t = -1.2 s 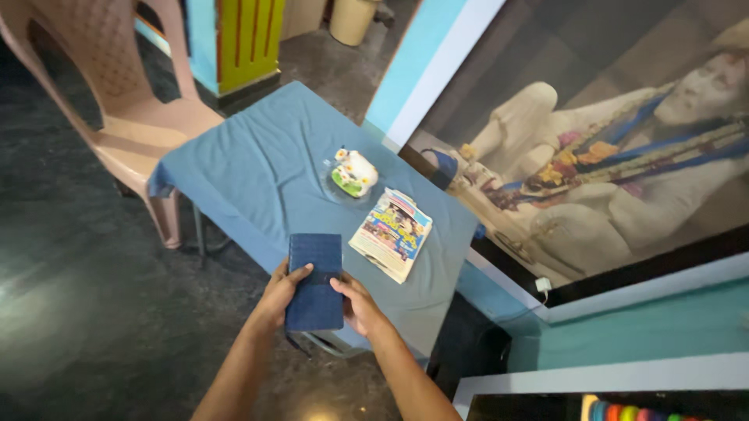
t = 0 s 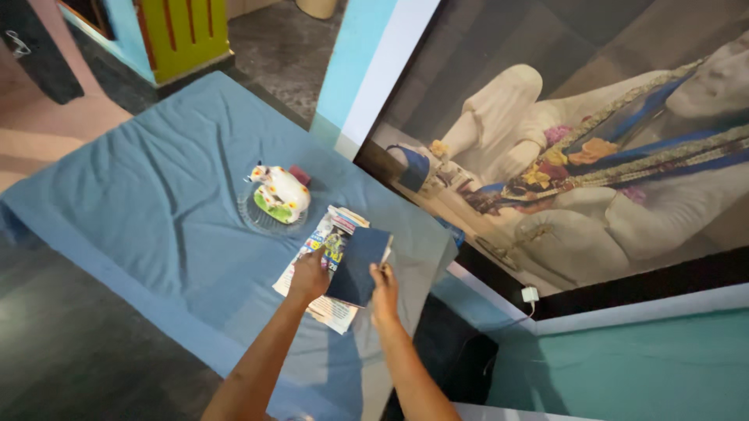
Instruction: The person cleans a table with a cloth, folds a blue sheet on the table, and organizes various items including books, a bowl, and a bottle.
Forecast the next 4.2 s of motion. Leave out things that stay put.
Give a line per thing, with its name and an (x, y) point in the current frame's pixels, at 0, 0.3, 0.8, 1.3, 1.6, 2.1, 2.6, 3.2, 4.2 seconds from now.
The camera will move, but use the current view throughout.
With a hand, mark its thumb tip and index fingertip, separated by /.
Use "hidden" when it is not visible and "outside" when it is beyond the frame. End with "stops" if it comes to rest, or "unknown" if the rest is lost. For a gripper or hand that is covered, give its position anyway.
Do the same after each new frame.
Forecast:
dark blue notebook: (358, 267) (344, 267) (354, 279) (357, 261) (330, 293) stops
small blue pen: hidden hidden hidden hidden (304, 266) outside outside hidden hidden
left hand: (327, 265)/(324, 247) (345, 272)/(338, 253) (332, 261)/(334, 254) (350, 293)/(352, 286) (284, 293)/(289, 282) outside outside outside unknown
right hand: (373, 267)/(373, 260) (357, 279)/(346, 268) (373, 287)/(369, 285) (374, 257)/(370, 248) (299, 265)/(290, 252) outside outside outside unknown

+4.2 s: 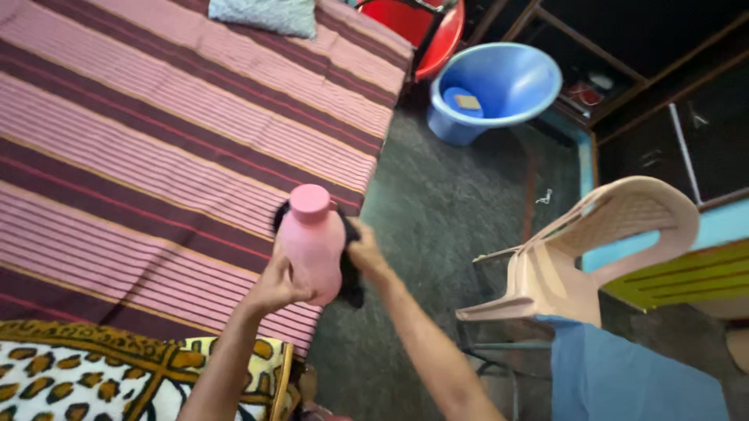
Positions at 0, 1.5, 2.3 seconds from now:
pink plastic bottle: (311, 246) outside outside
black cloth: (344, 251) outside outside
left hand: (317, 291)/(299, 232) outside outside
right hand: (348, 237)/(342, 220) outside outside

